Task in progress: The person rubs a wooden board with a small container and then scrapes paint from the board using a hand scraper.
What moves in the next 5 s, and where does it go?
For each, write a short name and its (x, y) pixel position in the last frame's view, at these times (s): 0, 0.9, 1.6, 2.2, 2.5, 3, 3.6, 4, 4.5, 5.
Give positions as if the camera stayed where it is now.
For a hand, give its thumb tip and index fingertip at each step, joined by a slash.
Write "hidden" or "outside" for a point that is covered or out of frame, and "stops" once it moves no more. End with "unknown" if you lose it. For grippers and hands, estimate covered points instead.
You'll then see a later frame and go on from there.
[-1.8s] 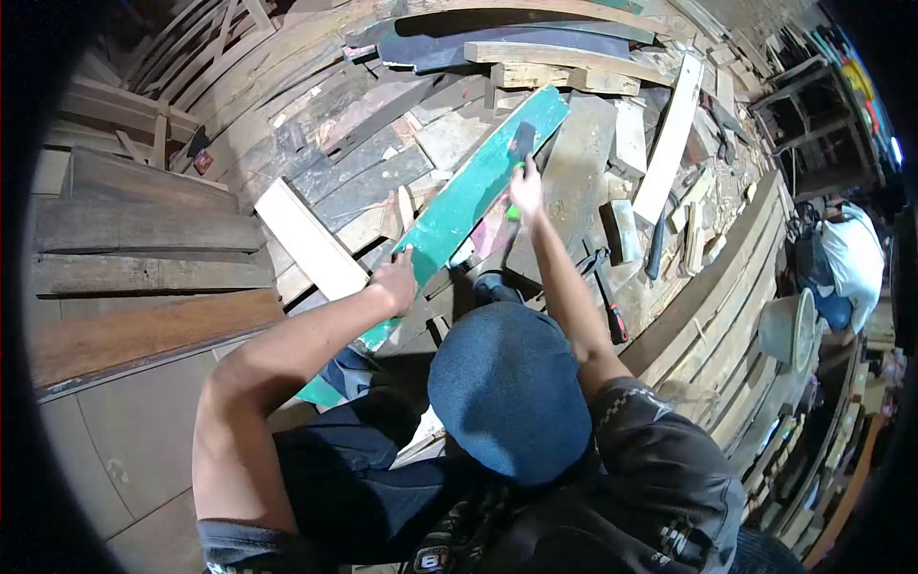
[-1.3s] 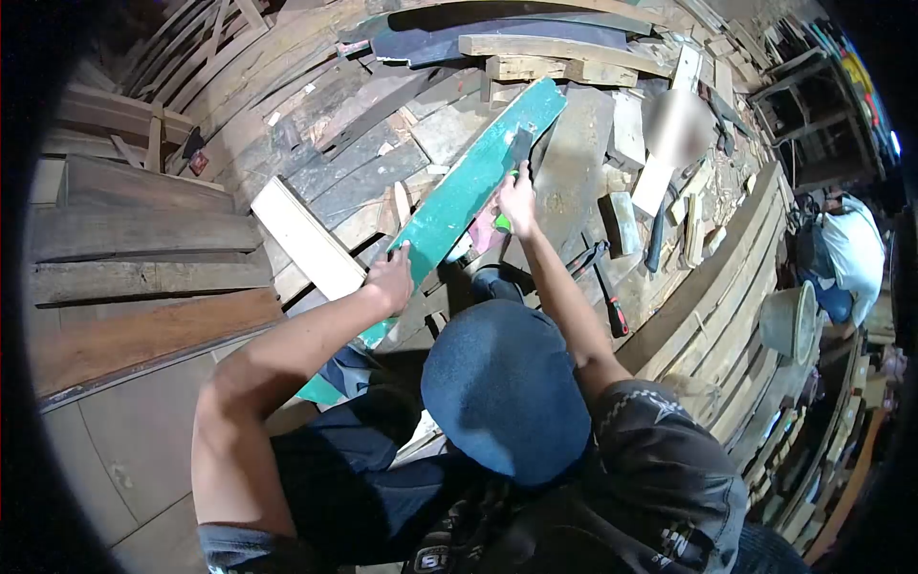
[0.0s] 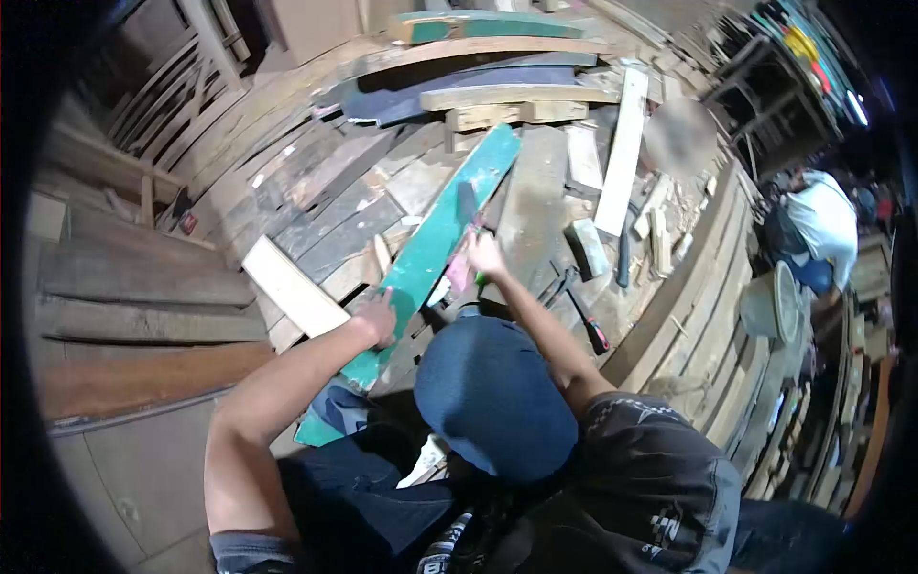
green-handled paint scraper: (473, 225) (481, 221) (477, 234) (475, 233) (478, 229) (474, 226) (486, 146) (456, 217) stops
left hand: (389, 341)/(387, 307) (391, 342)/(386, 308) (386, 341)/(389, 322) (388, 342)/(385, 316) (387, 345)/(386, 308) (388, 343)/(384, 313) (390, 342)/(390, 318) (396, 339)/(395, 307) (428, 349)/(417, 328) (426, 334)/(424, 304)
right hand: (469, 226)/(471, 241) (476, 226)/(482, 243) (474, 229)/(477, 242) (472, 236)/(475, 249) (476, 232)/(482, 249) (470, 229)/(473, 246) (487, 159)/(493, 158) (484, 230)/(486, 212) (470, 227)/(476, 205) (477, 231)/(478, 213)

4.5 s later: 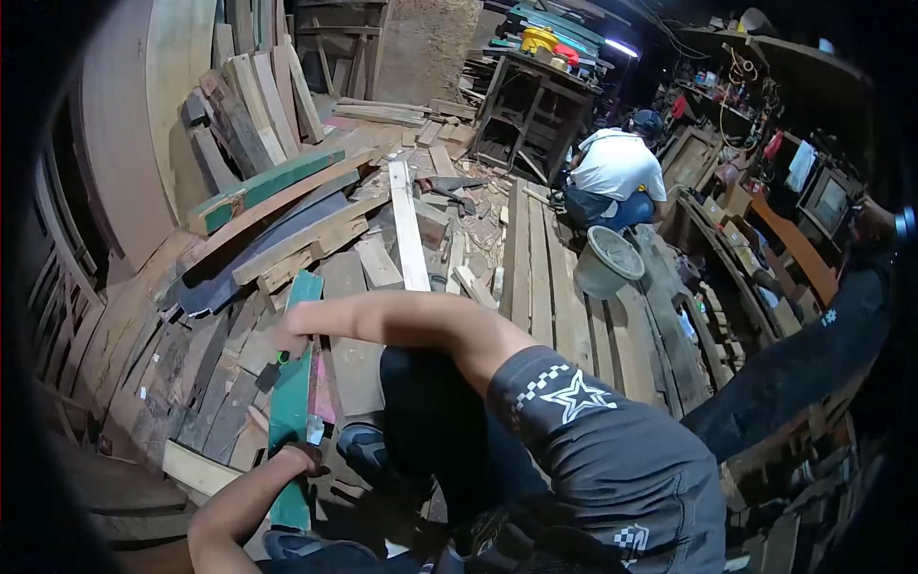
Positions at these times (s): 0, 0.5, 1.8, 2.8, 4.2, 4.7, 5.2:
green-handled paint scraper: (281, 359) (285, 364) (298, 380) stops
left hand: (329, 473)/(314, 462) (320, 462)/(308, 441) (295, 419)/(283, 421) (283, 431)/(274, 420) (277, 425)/(268, 420) (276, 421)/(267, 422) (276, 430)/(273, 426)
right hand: (297, 363)/(295, 345) (304, 364)/(301, 351) (318, 365)/(296, 368) (317, 363)/(298, 365) (310, 362)/(305, 359) stops

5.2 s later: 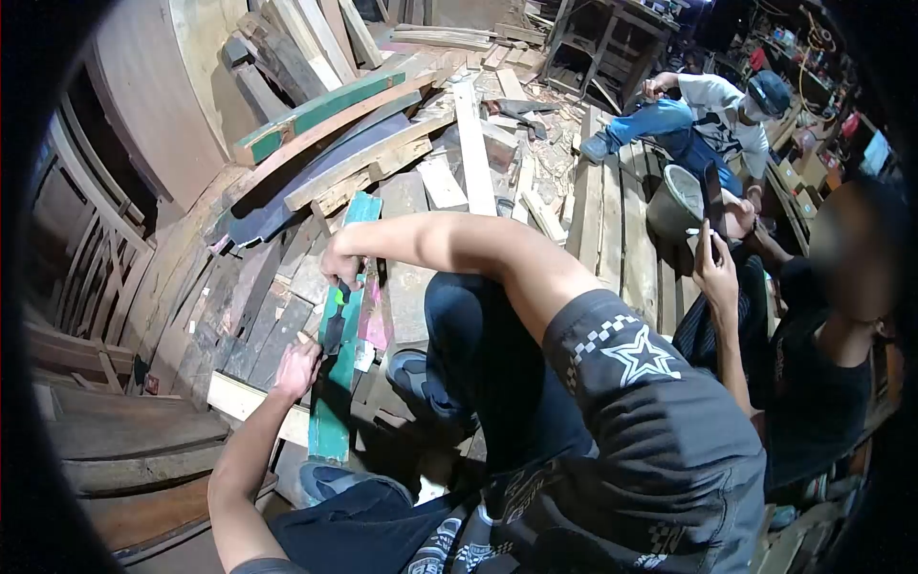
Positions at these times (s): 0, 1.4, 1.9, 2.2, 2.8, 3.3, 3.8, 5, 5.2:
green-handled paint scraper: (339, 306) (336, 308) (346, 288) (350, 261) (371, 310) (367, 303) (368, 283) (373, 298) (360, 272)
left hand: (320, 359)/(317, 356) (327, 365)/(318, 342) (314, 371)/(306, 368) (322, 408)/(308, 383) (330, 417)/(313, 379) stops
right hand: (360, 285)/(350, 282) (357, 292)/(348, 286) (366, 283)/(371, 268) (363, 266)/(366, 253) (377, 324)/(385, 320) (376, 318)/(386, 316) (367, 296)/(378, 295) (366, 305)/(380, 304) (359, 286)/(372, 285)

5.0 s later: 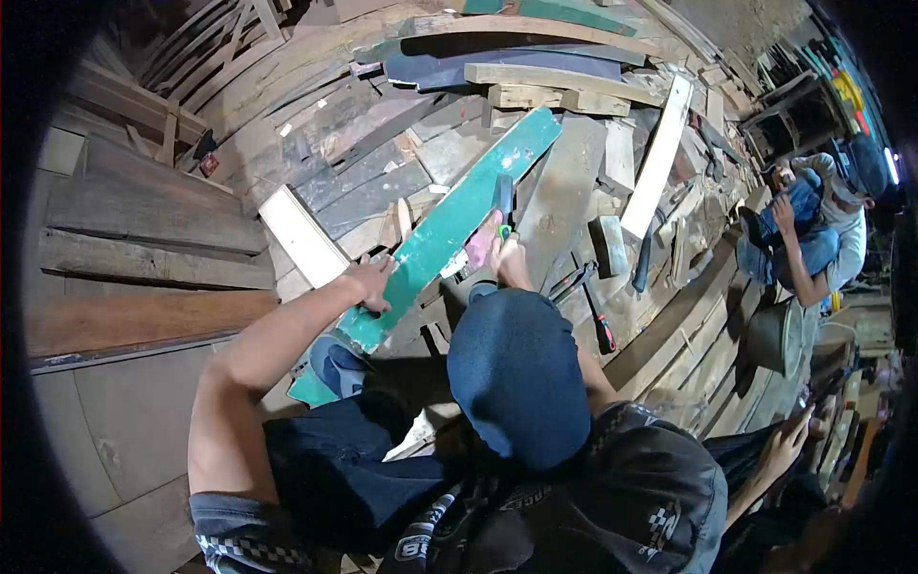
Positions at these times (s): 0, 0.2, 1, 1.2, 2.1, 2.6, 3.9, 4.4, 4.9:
green-handled paint scraper: (505, 220) (508, 187) (506, 202) (508, 196) (507, 199) (509, 180) (507, 213) (507, 199) (506, 189)
right hand: (495, 223)/(506, 229) (500, 200)/(511, 207) (500, 210)/(508, 220) (499, 207)/(511, 215) (500, 209)/(511, 217) (502, 190)/(512, 199) (500, 231)/(510, 239) (500, 212)/(511, 219) (500, 202)/(511, 206)

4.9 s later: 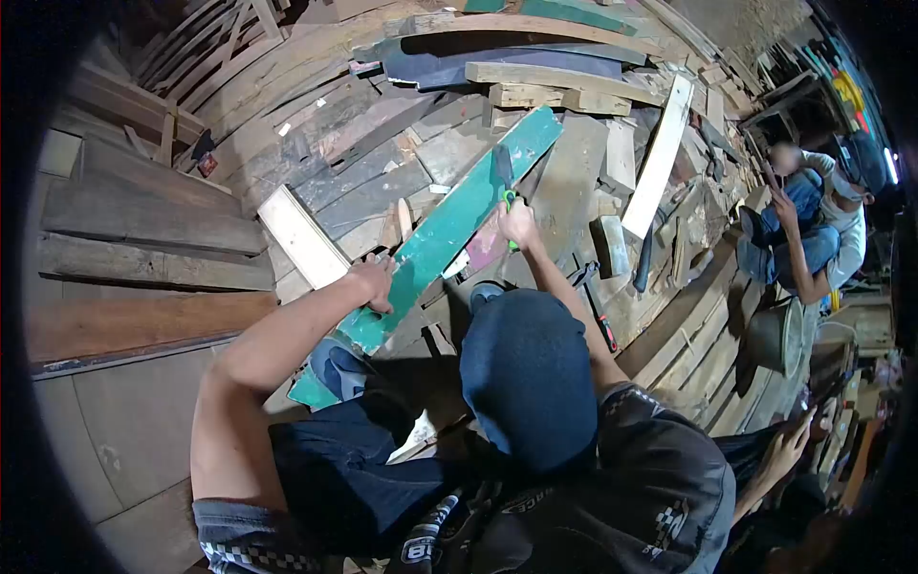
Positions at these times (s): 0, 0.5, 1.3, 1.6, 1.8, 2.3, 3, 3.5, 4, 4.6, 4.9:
green-handled paint scraper: (508, 189) (507, 192) (507, 218) (512, 193) (509, 214) (513, 208) (514, 192) (513, 199) (513, 204) (512, 187) (506, 195)
left hand: (391, 314)/(391, 259) (390, 315)/(391, 258) (390, 314)/(391, 258) (390, 315)/(391, 259) (391, 315)/(391, 258) (390, 315)/(391, 258) (389, 315)/(391, 257) (394, 313)/(390, 259) (398, 309)/(392, 259) (468, 246)/(441, 187) (466, 245)/(441, 190)
right hand: (502, 202)/(513, 206) (501, 204)/(510, 214) (503, 227)/(514, 233) (508, 207)/(517, 215) (506, 230)/(517, 236) (507, 221)/(515, 228) (509, 209)/(521, 215) (507, 214)/(516, 225) (507, 217)/(521, 219) (506, 208)/(521, 188) (502, 217)/(513, 198)

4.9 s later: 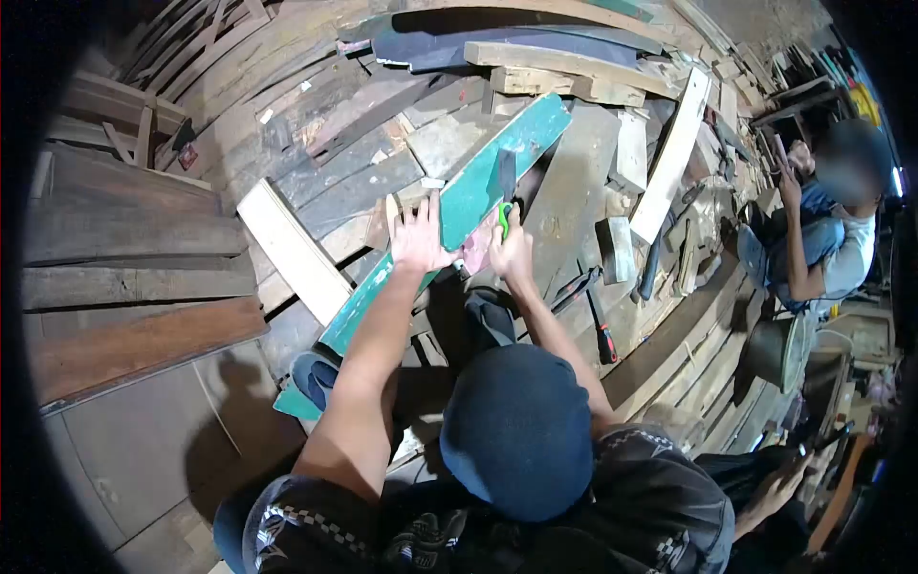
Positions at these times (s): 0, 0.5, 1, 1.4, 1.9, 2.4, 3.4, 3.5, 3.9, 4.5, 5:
green-handled paint scraper: (506, 199) (511, 186) (509, 191) (517, 178) (510, 201) (510, 201) (508, 208) (506, 210) (505, 207) (512, 193) (506, 209)
right hand: (501, 225)/(515, 202) (503, 210)/(519, 189) (502, 215)/(520, 196) (511, 197)/(530, 180) (501, 229)/(518, 208) (500, 225)/(523, 208) (500, 234)/(517, 214) (498, 237)/(516, 218) (498, 233)/(516, 214) (505, 216)/(523, 198) (501, 234)/(517, 216)

